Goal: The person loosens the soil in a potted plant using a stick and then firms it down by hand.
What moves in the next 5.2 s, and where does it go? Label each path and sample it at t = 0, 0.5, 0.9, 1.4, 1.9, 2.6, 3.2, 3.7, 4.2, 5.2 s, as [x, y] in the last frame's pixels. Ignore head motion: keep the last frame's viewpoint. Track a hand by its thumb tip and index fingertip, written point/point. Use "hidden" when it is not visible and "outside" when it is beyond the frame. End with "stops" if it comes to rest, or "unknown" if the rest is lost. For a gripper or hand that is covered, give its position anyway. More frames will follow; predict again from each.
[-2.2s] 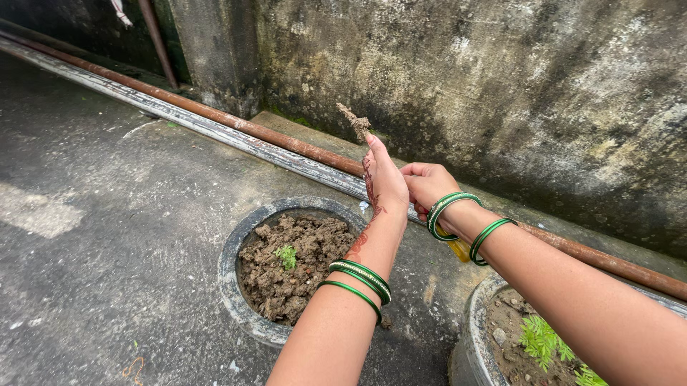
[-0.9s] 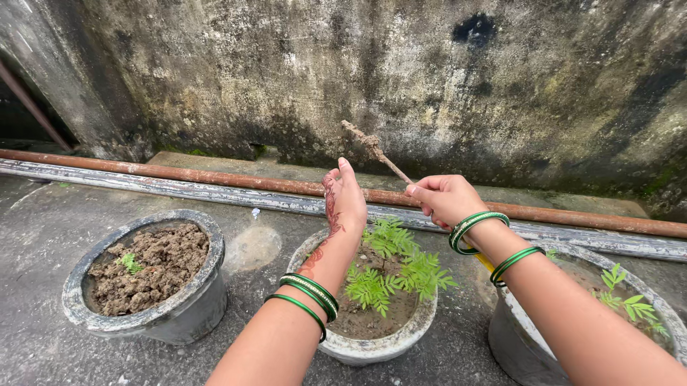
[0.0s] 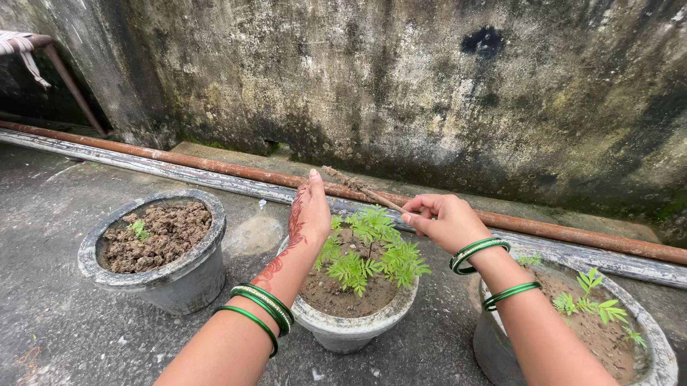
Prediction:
long screwdriver with yellow handle: [399, 209] [409, 262] [407, 280] [407, 301] [384, 291] [378, 297] [383, 292] [389, 302] [387, 302] [389, 309]
left hand: [315, 171]/[316, 192] [296, 213]/[302, 229] [289, 231]/[304, 246] [293, 236]/[305, 246] [304, 238]/[305, 246] [309, 244]/[307, 245] [323, 248]/[309, 241] [327, 247]/[311, 242] [327, 245]/[316, 243] [301, 250]/[302, 251]
right hand: [404, 220]/[404, 216] [412, 270]/[403, 258] [412, 289]/[406, 276] [413, 310]/[406, 300] [390, 294]/[384, 288] [386, 300]/[379, 295] [391, 297]/[384, 292] [394, 309]/[388, 300] [393, 307]/[388, 297] [394, 317]/[387, 304]

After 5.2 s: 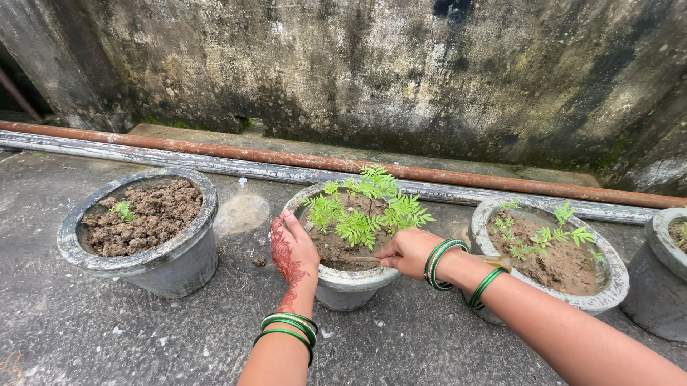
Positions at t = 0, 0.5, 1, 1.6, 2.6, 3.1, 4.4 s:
long screwdriver with yellow handle: [379, 258] [375, 252] [377, 268] [378, 270] [364, 245] [389, 224] [374, 227]
left hand: [288, 213]/[287, 216] [286, 209]/[279, 210] [293, 210]/[283, 211] [293, 208]/[283, 210] [303, 209]/[286, 206] [321, 213]/[287, 200] [298, 220]/[284, 214]
right hand: [384, 264]/[376, 255] [385, 253]/[376, 253] [383, 273]/[379, 256] [383, 272]/[388, 268] [374, 246]/[373, 244] [378, 233]/[365, 232] [382, 231]/[384, 227]

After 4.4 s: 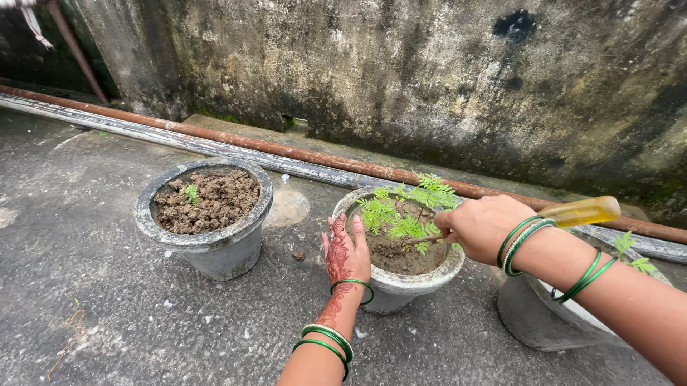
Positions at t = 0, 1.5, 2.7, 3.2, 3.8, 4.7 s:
long screwdriver with yellow handle: [443, 236] [462, 274] [428, 256] [423, 258] stops
left hand: [358, 221]/[342, 215] [360, 234]/[344, 225] [352, 231]/[331, 222] [349, 233]/[330, 221] [355, 234]/[332, 223] [359, 233]/[329, 223]
right hand: [453, 241]/[453, 236] [464, 281]/[463, 278] [414, 255]/[413, 255] [434, 261]/[424, 259] [395, 253]/[397, 257] [427, 263]/[426, 260]

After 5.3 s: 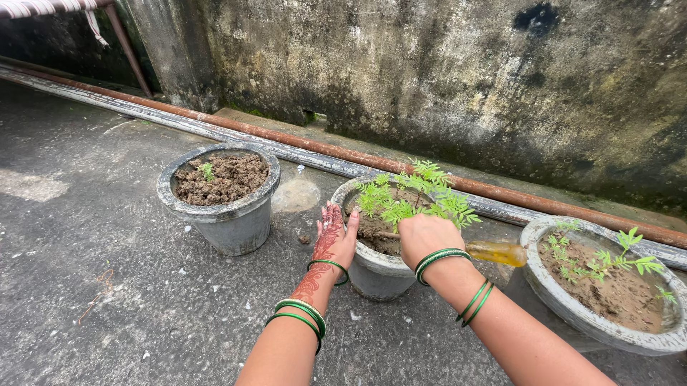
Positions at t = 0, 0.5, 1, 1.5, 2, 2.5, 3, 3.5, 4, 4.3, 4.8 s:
long screwdriver with yellow handle: [401, 237] [402, 248] [439, 239] [486, 235] [482, 242] [476, 251] [481, 257] [473, 232] [457, 253] [452, 257] [459, 260]
left hand: [356, 214]/[331, 203] [357, 214]/[328, 201] [356, 215]/[331, 204] [358, 219]/[331, 205] [359, 220]/[330, 205] [364, 222]/[334, 205] stops
right hand: [413, 239]/[414, 242] [406, 251]/[404, 247] [456, 247]/[428, 237] [507, 231]/[462, 220] [501, 245]/[483, 243] [496, 258]/[477, 249] [490, 268]/[474, 256] [496, 235]/[473, 233] [469, 261]/[452, 251] [468, 265]/[450, 255] [464, 269]/[452, 258]

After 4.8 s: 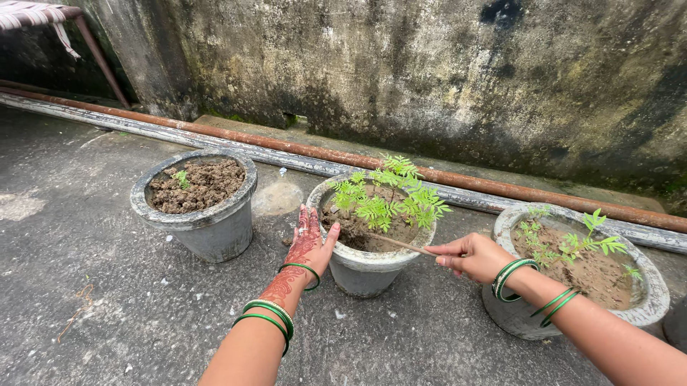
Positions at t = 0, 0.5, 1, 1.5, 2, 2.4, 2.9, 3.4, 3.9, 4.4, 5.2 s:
long screwdriver with yellow handle: [434, 254] [427, 230] [418, 224] [427, 239] [444, 197] [440, 200] [458, 229] [459, 231] [447, 223] [437, 194] [425, 207]
right hand: [439, 262]/[427, 252] [447, 235]/[430, 231] [436, 228]/[423, 223] [438, 243]/[434, 240] [461, 191]/[443, 193] [450, 203]/[446, 197] [460, 234]/[461, 234] [465, 236]/[462, 241] [453, 222]/[463, 235] [448, 197]/[448, 192] [433, 209]/[438, 206]

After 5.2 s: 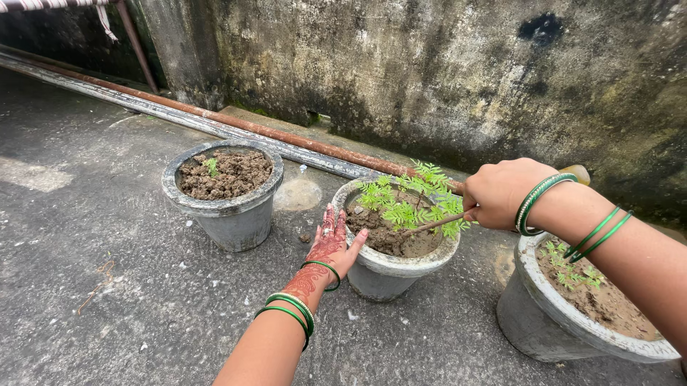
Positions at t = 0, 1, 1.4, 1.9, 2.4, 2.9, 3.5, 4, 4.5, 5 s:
long screwdriver with yellow handle: [464, 214] [443, 161] [406, 156] [388, 152] [382, 144] [378, 152] [378, 147] [367, 150] [356, 157] [365, 153]
left hand: [367, 233]/[339, 209] [372, 226]/[353, 202] [363, 220]/[346, 198] [352, 205]/[339, 194] [349, 196]/[342, 191] [358, 196]/[343, 188] [356, 195]/[345, 188] [351, 194]/[340, 186] [341, 192]/[334, 185] [338, 193]/[329, 187]
right hand: [473, 217]/[476, 215] [453, 162]/[459, 161] [417, 148]/[423, 149] [394, 148]/[406, 137] [385, 146]/[397, 130] [379, 154]/[384, 152] [384, 139]/[394, 131] [367, 140]/[375, 139] [352, 169]/[362, 166] [351, 163]/[364, 166]

